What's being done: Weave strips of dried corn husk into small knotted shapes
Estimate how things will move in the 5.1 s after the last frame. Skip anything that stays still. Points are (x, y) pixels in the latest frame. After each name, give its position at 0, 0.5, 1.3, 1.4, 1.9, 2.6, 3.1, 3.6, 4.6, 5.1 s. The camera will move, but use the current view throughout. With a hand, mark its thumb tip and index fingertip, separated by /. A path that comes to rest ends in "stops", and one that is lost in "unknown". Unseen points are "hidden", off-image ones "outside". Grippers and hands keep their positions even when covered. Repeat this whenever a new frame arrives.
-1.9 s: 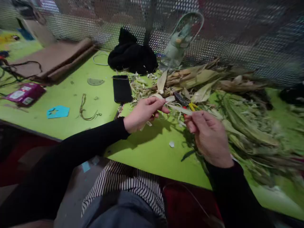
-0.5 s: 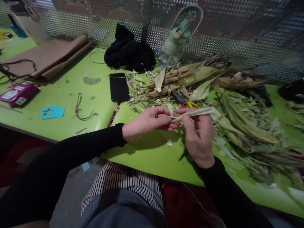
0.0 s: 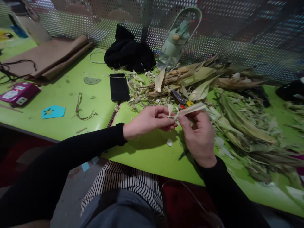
pale knotted corn husk strips: (176, 117) (172, 110) (171, 113) (169, 113) (169, 116) (172, 119) (169, 119) (169, 114) (175, 120) (174, 123)
left hand: (178, 120)/(174, 118) (171, 108)/(168, 111) (169, 104)/(167, 107) (167, 103)/(165, 107) (170, 108)/(167, 111) (170, 122)/(171, 124) (172, 110)/(167, 113) (171, 110)/(168, 114) (165, 125)/(170, 126) (167, 128)/(169, 128)
right hand: (178, 115)/(179, 112) (178, 117)/(181, 114) (168, 122)/(168, 121) (167, 123)/(166, 124) (166, 124)/(165, 123) (173, 118)/(176, 119) (170, 125)/(172, 128) (168, 129)/(170, 132) (176, 118)/(178, 117) (174, 120)/(176, 120)

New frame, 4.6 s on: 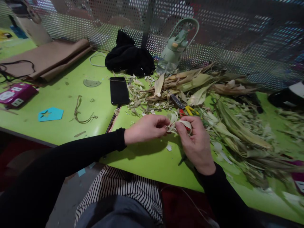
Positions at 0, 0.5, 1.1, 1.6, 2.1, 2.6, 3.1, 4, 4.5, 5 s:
pale knotted corn husk strips: (174, 125) (174, 127) (176, 125) (172, 130) (178, 130) (168, 125) (173, 129) (175, 147) (182, 142) (174, 122)
left hand: (165, 130)/(169, 130) (167, 133)/(169, 133) (179, 133)/(171, 132) (170, 134)/(169, 134) (179, 144)/(176, 141) (179, 131)/(175, 135) (176, 136)/(173, 139) (181, 155)/(179, 156) (182, 149)/(180, 149) (180, 127)/(171, 131)
right hand: (176, 123)/(177, 122) (173, 125)/(175, 125) (175, 123)/(178, 123) (172, 135)/(175, 122) (170, 129)/(179, 122) (173, 127)/(169, 127) (175, 123)/(175, 119) (175, 136)/(175, 140) (204, 118)/(197, 112) (182, 123)/(179, 125)

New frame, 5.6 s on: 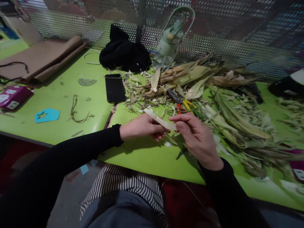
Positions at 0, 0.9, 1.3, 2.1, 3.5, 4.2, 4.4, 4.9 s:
pale knotted corn husk strips: (166, 124) (164, 121) (165, 123) (165, 126) (166, 113) (171, 114) (171, 114) (170, 120)
left hand: (168, 130)/(169, 132) (171, 124)/(169, 126) (167, 120)/(168, 125) (167, 129)/(171, 131) (173, 118)/(172, 116) (171, 119)/(167, 122) (174, 126)/(169, 119) (171, 126)/(167, 127)
right hand: (175, 121)/(168, 119) (167, 125)/(169, 128) (169, 125)/(170, 126) (171, 128)/(168, 129) (153, 137)/(157, 143) (179, 113)/(178, 114) (182, 111)/(177, 114) (180, 112)/(176, 115)

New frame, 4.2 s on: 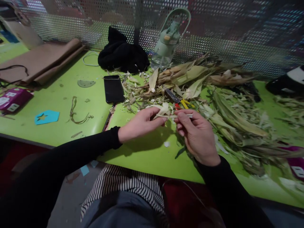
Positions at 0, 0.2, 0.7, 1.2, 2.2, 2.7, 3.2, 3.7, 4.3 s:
pale knotted corn husk strips: (169, 114) (169, 114) (168, 120) (171, 125) (175, 121) (178, 122) (175, 118) (175, 121) (176, 123)
left hand: (169, 118)/(165, 122) (172, 125)/(167, 118) (169, 126)/(165, 126) (168, 134)/(162, 134) (169, 112)/(162, 124) (172, 125)/(170, 132) (174, 124)/(174, 121) (173, 130)/(172, 123) (174, 132)/(163, 131)
right hand: (176, 112)/(175, 113) (179, 111)/(175, 113) (177, 111)/(173, 114) (174, 114)/(176, 119) (187, 108)/(187, 114) (191, 107)/(191, 113) (180, 110)/(181, 115) (172, 116)/(174, 117) (175, 115)/(174, 119)

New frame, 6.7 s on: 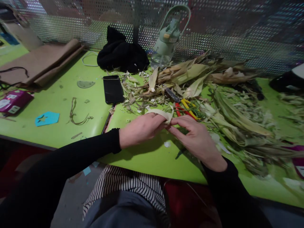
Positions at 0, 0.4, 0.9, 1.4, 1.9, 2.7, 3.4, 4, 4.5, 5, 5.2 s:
pale knotted corn husk strips: (168, 120) (170, 119) (170, 118) (171, 118) (170, 118) (172, 120) (174, 118) (174, 120) (172, 124) (174, 122) (176, 125)
left hand: (162, 124)/(162, 125) (168, 124)/(167, 126) (168, 122)/(169, 118) (164, 121)/(160, 124) (168, 121)/(165, 122) (163, 127)/(162, 130) (168, 125)/(171, 123) (172, 125)/(175, 116) (174, 130)/(176, 128) (167, 129)/(162, 132) (174, 135)/(170, 134)
right hand: (166, 125)/(167, 127) (175, 114)/(172, 124) (174, 114)/(171, 117) (170, 120)/(171, 120) (166, 122)/(169, 121) (167, 119)/(169, 122) (170, 116)/(169, 117) (177, 112)/(169, 107) (173, 115)/(160, 115) (183, 115)/(173, 121) (181, 113)/(172, 115)

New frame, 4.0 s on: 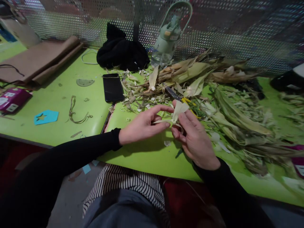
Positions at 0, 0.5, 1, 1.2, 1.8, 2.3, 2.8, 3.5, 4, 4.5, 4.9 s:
pale knotted corn husk strips: (174, 118) (172, 123) (174, 121) (176, 123) (178, 128) (178, 126) (179, 126) (176, 132) (174, 129) (169, 125) (170, 124)
left hand: (172, 124)/(175, 115) (174, 129)/(176, 126) (167, 128)/(162, 131) (174, 134)/(169, 133) (176, 134)/(172, 141) (174, 137)/(167, 142) (176, 135)/(171, 135) (177, 140)/(173, 136) (174, 135)/(173, 131) (165, 132)/(165, 132) (166, 128)/(169, 126)
right hand: (177, 111)/(169, 106) (174, 113)/(160, 114) (184, 113)/(174, 120) (181, 112)/(172, 114) (182, 112)/(174, 121) (174, 119)/(174, 120) (176, 116)/(174, 120) (190, 118)/(171, 115) (193, 117)/(173, 115) (171, 123)/(168, 122) (174, 118)/(174, 117)

